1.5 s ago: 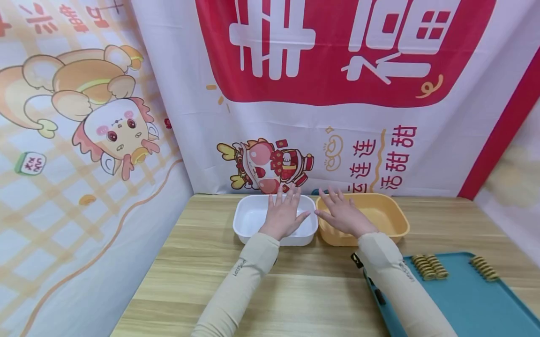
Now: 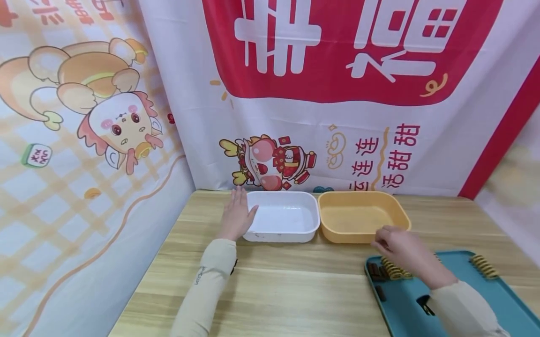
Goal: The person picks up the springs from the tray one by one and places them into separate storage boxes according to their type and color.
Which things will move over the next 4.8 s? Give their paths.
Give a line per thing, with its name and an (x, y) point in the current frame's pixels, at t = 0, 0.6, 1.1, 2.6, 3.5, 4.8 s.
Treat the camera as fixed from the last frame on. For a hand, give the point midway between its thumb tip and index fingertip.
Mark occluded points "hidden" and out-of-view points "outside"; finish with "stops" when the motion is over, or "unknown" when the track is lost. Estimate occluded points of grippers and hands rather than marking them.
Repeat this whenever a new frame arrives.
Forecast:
teal plastic tray: (456, 298) (456, 297) (456, 298) (384, 302) (343, 301) (322, 299)
left hand: (248, 197) (242, 209) stops
right hand: (367, 248) (367, 299) (374, 296) (305, 295) (267, 293) (248, 295)

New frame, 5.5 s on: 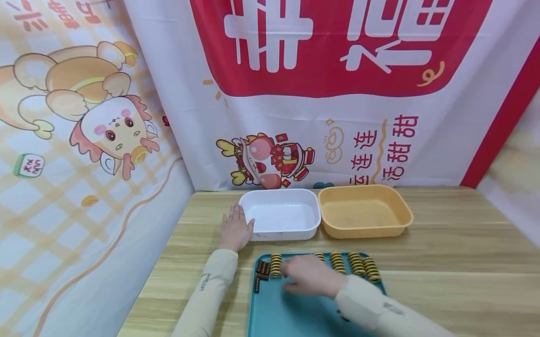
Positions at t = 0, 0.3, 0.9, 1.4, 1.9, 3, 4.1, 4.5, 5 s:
yellow coil spring: (371, 270) (371, 270) (370, 270) (367, 268) (367, 268) (357, 251) (341, 180) (340, 186) (329, 207)
right hand: (282, 283) (332, 265) (362, 271) (363, 271) (362, 271) (348, 252) (336, 180) (337, 186) (324, 208)

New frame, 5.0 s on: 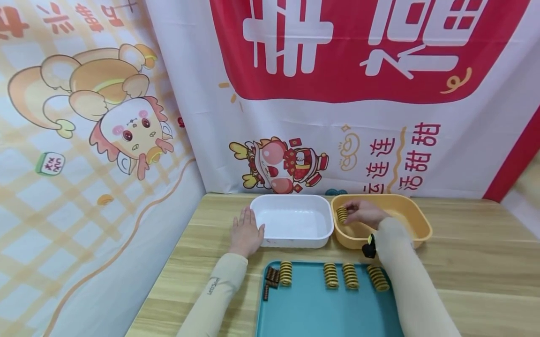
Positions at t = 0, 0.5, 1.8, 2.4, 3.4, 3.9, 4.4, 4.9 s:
yellow coil spring: (343, 215) (341, 223) stops
right hand: (338, 216) (336, 227) (352, 234) (371, 280) (372, 284) (373, 283) (370, 281) (364, 279)

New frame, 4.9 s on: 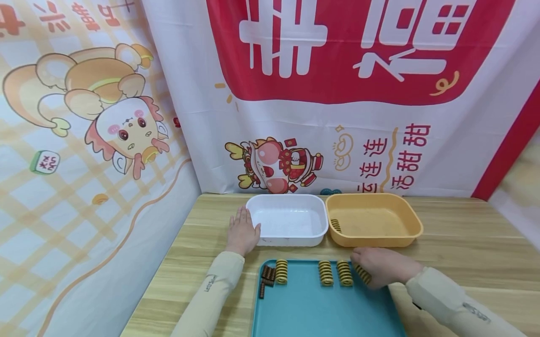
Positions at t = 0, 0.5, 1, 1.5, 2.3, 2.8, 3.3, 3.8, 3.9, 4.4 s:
yellow coil spring: (363, 272) (357, 252) (355, 225) (362, 193) (358, 193) (352, 213) (347, 222) (346, 226) stops
right hand: (358, 275) (347, 255) (346, 227) (354, 193) (354, 193) (346, 213) (341, 223) (339, 228) (339, 228) (335, 214)

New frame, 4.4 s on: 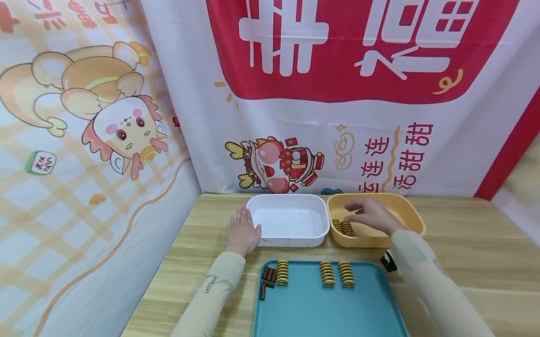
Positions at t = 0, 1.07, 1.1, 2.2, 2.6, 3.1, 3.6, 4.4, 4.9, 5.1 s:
yellow coil spring: (327, 274) (326, 274) (326, 274) (325, 275) (326, 276) (325, 276) (326, 277) (324, 244) (330, 226) (331, 217)
right hand: (337, 215) (318, 276) (318, 276) (320, 276) (320, 277) (321, 276) (320, 278) (313, 246) (321, 225) (324, 214)

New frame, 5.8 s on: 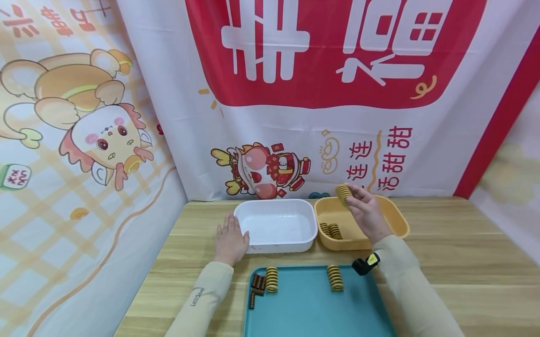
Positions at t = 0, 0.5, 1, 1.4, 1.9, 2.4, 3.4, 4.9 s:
yellow coil spring: (344, 195) (349, 198) (348, 216) (346, 225) (344, 229) stops
right hand: (340, 190) (344, 195) (338, 215) (337, 227) (336, 230) (334, 225) (324, 280) (322, 281)

